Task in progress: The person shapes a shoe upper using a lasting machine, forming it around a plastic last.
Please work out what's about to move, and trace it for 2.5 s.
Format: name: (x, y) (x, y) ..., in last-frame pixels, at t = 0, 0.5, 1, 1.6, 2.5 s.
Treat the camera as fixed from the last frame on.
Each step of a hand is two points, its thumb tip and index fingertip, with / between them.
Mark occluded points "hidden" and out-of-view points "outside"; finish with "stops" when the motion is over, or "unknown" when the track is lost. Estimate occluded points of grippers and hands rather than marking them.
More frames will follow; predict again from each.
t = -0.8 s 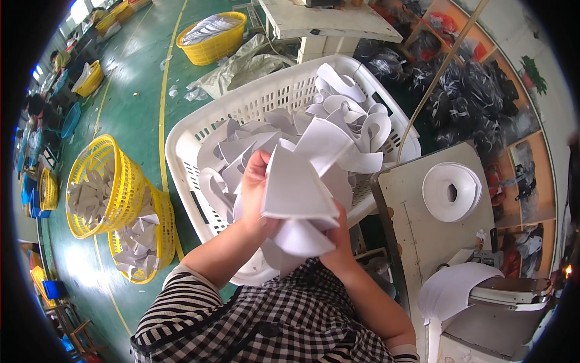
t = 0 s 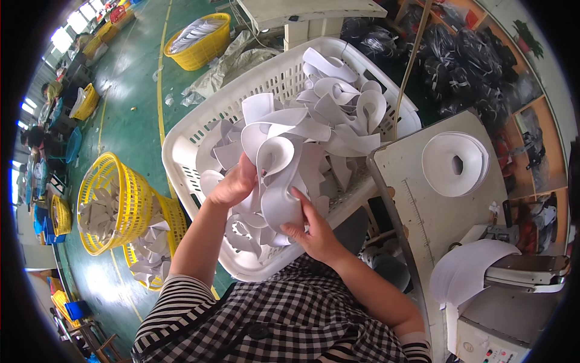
white fabric shoe upper: (276, 172) (248, 182) (194, 103) (406, 233) (547, 273)
white fabric shoe upper: (304, 195) (300, 199) (303, 211) hidden hidden
left hand: (254, 162)/(269, 142) (234, 145)/(233, 130) (172, 83)/(206, 79) (413, 210)/(418, 217) (565, 244)/(563, 244)
right hand: (284, 228)/(294, 191) (311, 219)/(320, 191) (309, 242)/(315, 213) (389, 288)/(396, 277) (548, 294)/(549, 289)

